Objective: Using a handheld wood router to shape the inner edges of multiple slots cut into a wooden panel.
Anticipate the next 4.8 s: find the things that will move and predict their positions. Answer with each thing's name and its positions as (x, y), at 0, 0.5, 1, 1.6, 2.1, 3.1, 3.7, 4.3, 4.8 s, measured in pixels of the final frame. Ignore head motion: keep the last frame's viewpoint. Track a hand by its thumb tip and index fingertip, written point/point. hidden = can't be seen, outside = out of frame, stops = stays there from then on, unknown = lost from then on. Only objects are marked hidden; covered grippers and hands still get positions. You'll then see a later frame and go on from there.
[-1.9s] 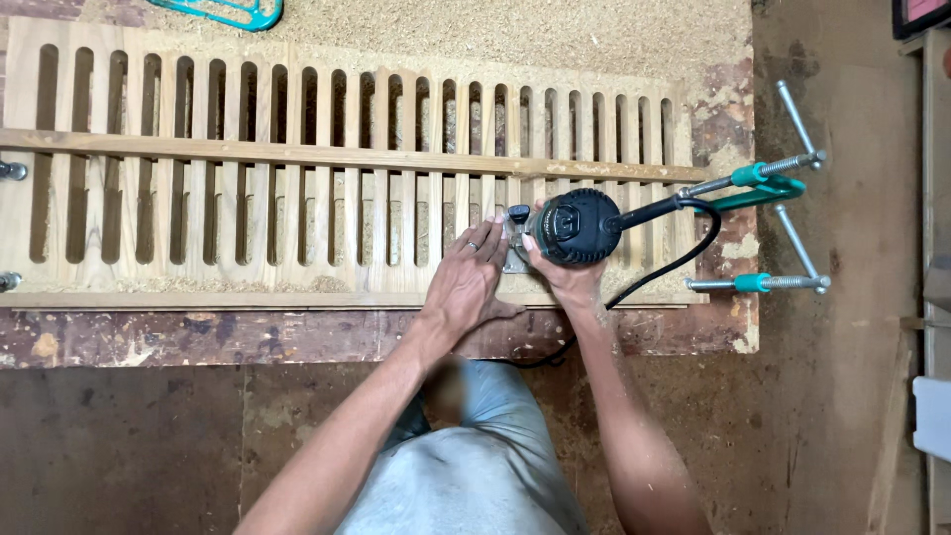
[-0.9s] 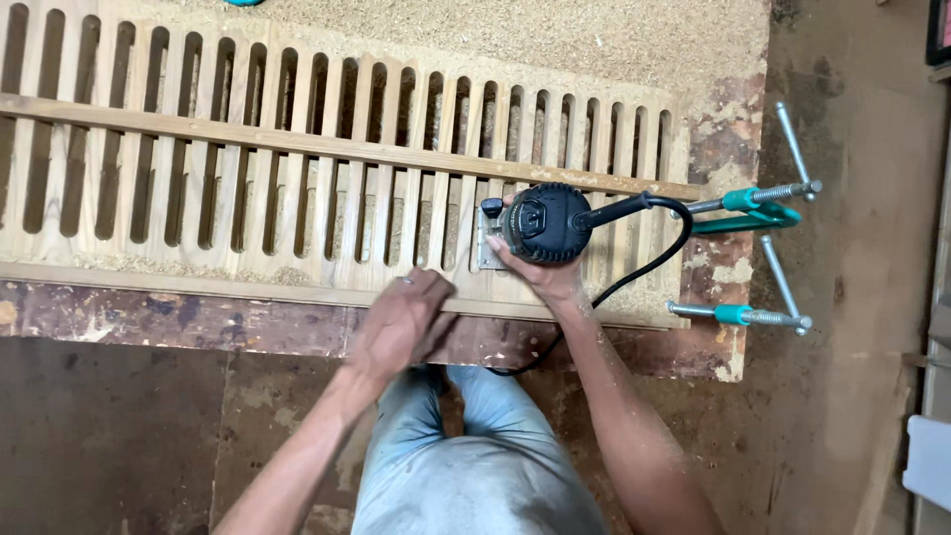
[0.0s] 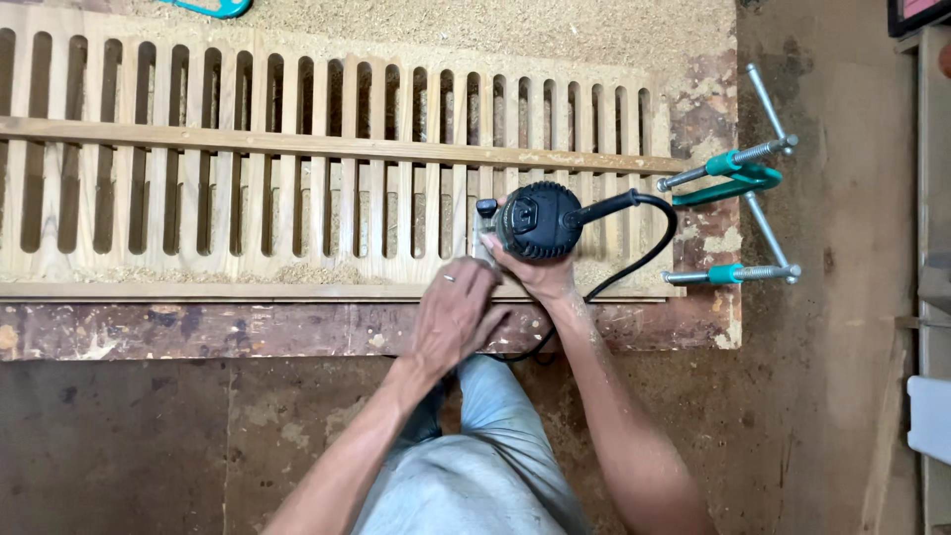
black and teal corded trim router: (530, 224) (532, 203) (529, 232) (529, 213) (530, 243) (527, 210) (528, 236) (527, 214) (521, 209)
left hand: (512, 308)/(496, 276) (451, 307)/(441, 288) (440, 306)/(424, 287) (490, 314)/(472, 201) (490, 311)/(472, 225) (487, 312)/(465, 206) (488, 315)/(465, 211) (469, 239)/(463, 200) (437, 213)/(460, 187)
right hand: (477, 239)/(493, 215) (480, 221)/(510, 192) (476, 253)/(492, 229) (477, 235)/(496, 208) (485, 259)/(501, 234) (480, 217)/(499, 195) (482, 238)/(498, 217) (486, 220)/(489, 204) (480, 206)/(498, 185)

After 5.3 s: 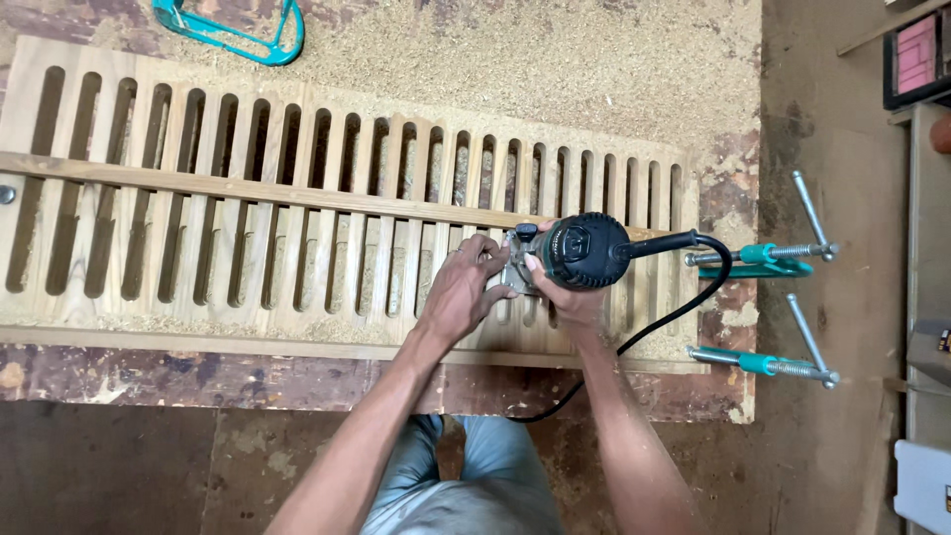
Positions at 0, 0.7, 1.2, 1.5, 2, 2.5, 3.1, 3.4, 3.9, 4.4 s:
black and teal corded trim router: (572, 254) (572, 307) (574, 290) (572, 317) (566, 306) (561, 246) (574, 253) (574, 288) (563, 313) (568, 259)
left hand: (515, 296)/(512, 254) (512, 334)/(512, 306) (515, 326)/(509, 298) (509, 353)/(506, 319) (500, 347)/(501, 307) (514, 296)/(511, 258) (520, 307)/(515, 277) (535, 385)/(516, 305) (508, 358)/(498, 320) (494, 301)/(494, 262)
right hand: (523, 256)/(544, 237) (521, 313)/(549, 283) (519, 300)/(545, 270) (522, 324)/(541, 299) (513, 311)/(541, 281) (518, 264)/(545, 238) (530, 269)/(583, 237) (528, 303)/(581, 273) (518, 321)/(563, 294) (518, 273)/(573, 243)

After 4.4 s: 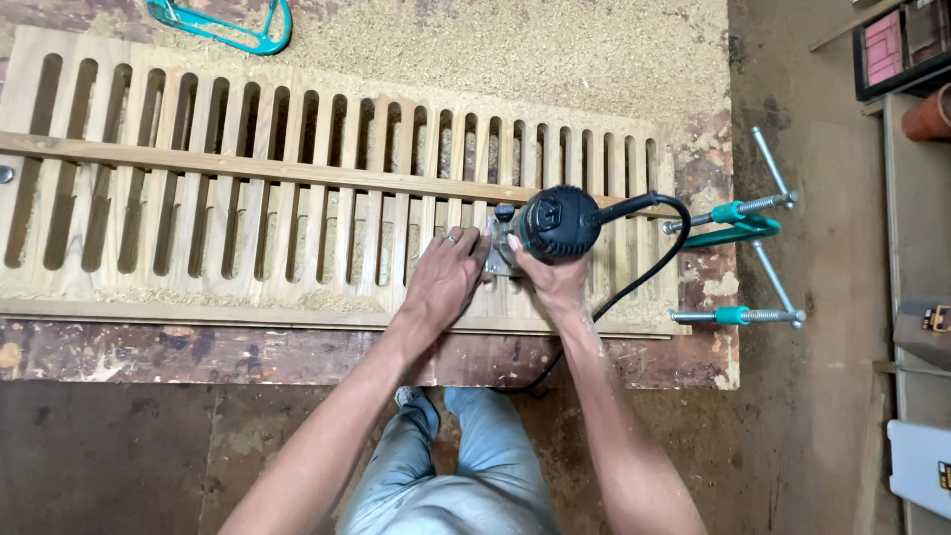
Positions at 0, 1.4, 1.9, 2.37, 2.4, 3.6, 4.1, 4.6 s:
black and teal corded trim router: (550, 229) (551, 231) (536, 178) (560, 193) (560, 193) (579, 244) (580, 237) (580, 220)
left hand: (480, 272)/(479, 236) (501, 302)/(491, 270) (507, 266)/(489, 251) (539, 288)/(515, 273) (539, 288)/(515, 273) (521, 297)/(516, 260) (519, 287)/(513, 249) (521, 269)/(515, 233)
right hand: (502, 244)/(553, 213) (502, 233)/(543, 205) (503, 163)/(519, 160) (527, 179)/(544, 177) (529, 180)/(546, 177) (533, 248)/(556, 228) (538, 239)/(557, 223) (527, 218)/(554, 199)

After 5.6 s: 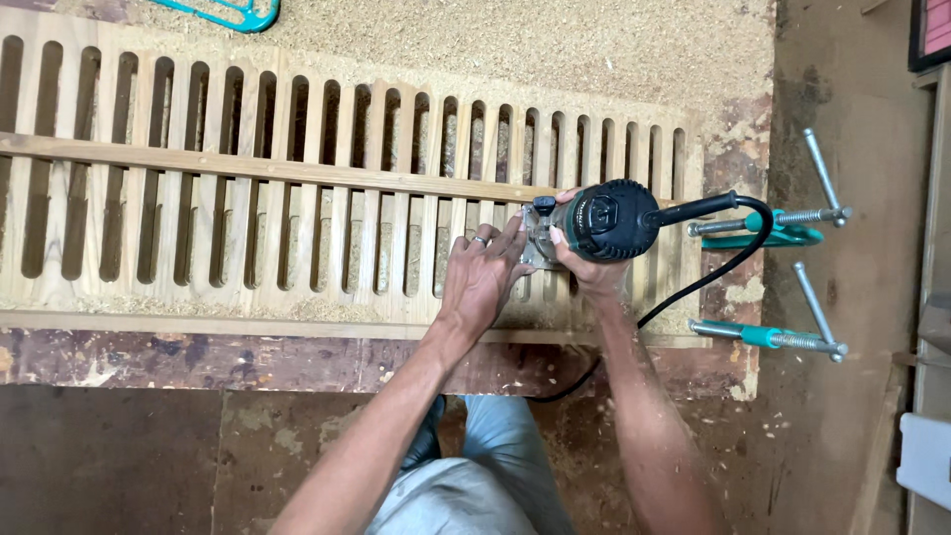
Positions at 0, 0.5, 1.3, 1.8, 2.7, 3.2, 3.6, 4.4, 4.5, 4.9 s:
black and teal corded trim router: (597, 224) (597, 224) (599, 240) (601, 221) (602, 244) (604, 230) (602, 250) (602, 276) (604, 258) (601, 265)
left hand: (534, 267)/(526, 232) (537, 266)/(529, 231) (536, 291)/(530, 251) (540, 268)/(533, 235) (547, 361)/(530, 257) (544, 358)/(539, 231) (546, 359)/(530, 232) (546, 356)/(527, 244) (552, 355)/(534, 229) (548, 357)/(536, 238)
right hand: (549, 224)/(565, 209) (539, 228)/(566, 203) (545, 233)/(553, 229) (533, 230)/(572, 200) (544, 251)/(575, 220) (538, 242)/(580, 208) (525, 257)/(564, 231) (537, 280)/(566, 262) (539, 266)/(569, 246) (538, 272)/(558, 255)

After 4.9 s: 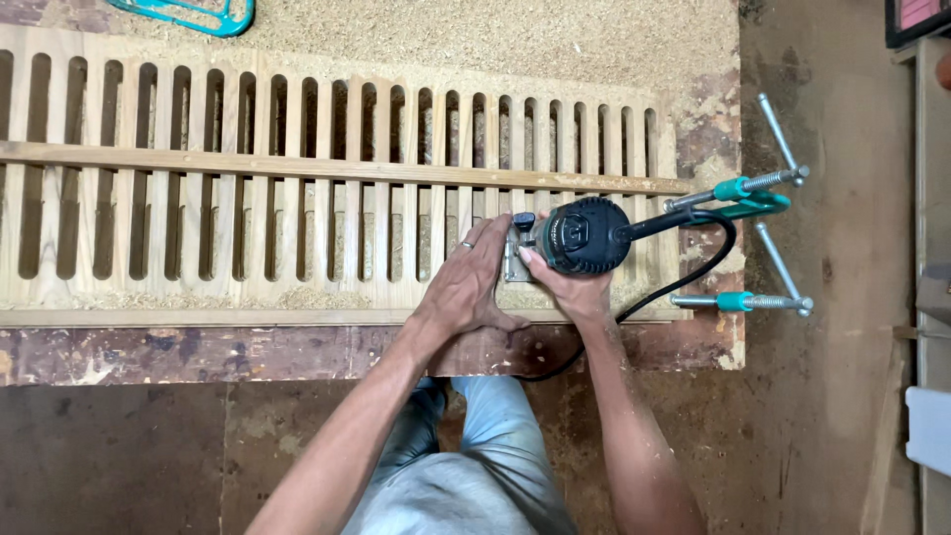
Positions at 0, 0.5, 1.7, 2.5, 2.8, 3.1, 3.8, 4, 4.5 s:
black and teal corded trim router: (574, 238) (575, 257) (574, 232) (572, 256) (571, 268) (571, 240) (573, 274) stops
left hand: (529, 331)/(511, 216) (522, 334)/(510, 231) (503, 350)/(502, 265) (523, 332)/(513, 233) (520, 335)/(514, 240) (526, 333)/(514, 225) (516, 331)/(521, 234) stops
right hand: (515, 249)/(531, 230) (515, 262)/(535, 249) (522, 241)/(542, 220) (524, 262)/(543, 241) (520, 271)/(542, 252) (521, 247)/(539, 227) (523, 279)/(545, 252) stops

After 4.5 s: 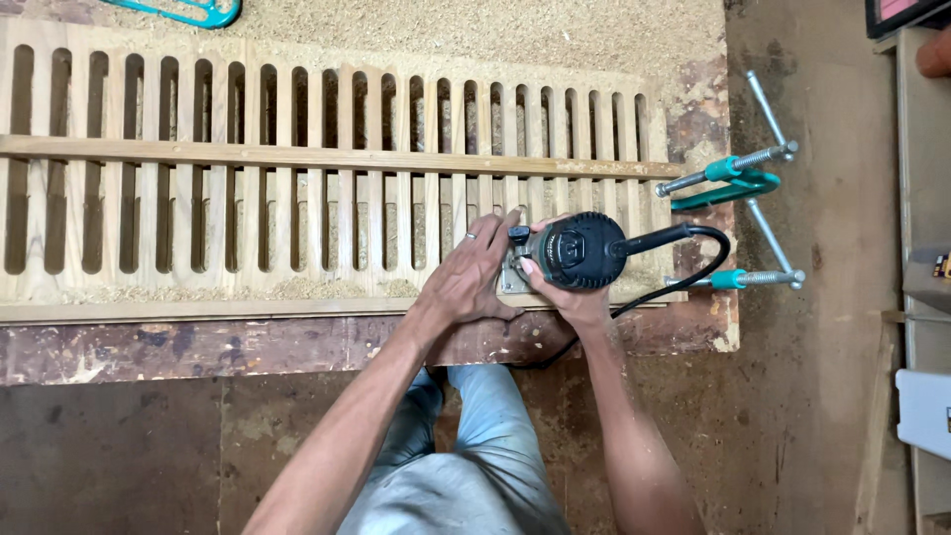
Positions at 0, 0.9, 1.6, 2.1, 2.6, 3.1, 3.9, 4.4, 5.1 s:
black and teal corded trim router: (571, 253) (570, 260) (566, 227) (565, 238) (565, 216) (561, 183) (562, 246) (561, 210) (571, 178)
left hand: (515, 317)/(516, 214) (515, 323)/(514, 214) (497, 307)/(503, 207) (499, 311)/(493, 224) (517, 321)/(498, 231) (500, 302)/(497, 226) (499, 281)/(497, 255) (490, 260)/(501, 235) (522, 235)/(507, 206)
right hand: (521, 261)/(541, 234) (517, 261)/(541, 234) (509, 223)/(533, 203) (513, 234)/(533, 218) (511, 223)/(531, 198) (509, 187)/(527, 167) (519, 250)/(540, 215) (517, 214)/(539, 181) (514, 189)/(544, 157)

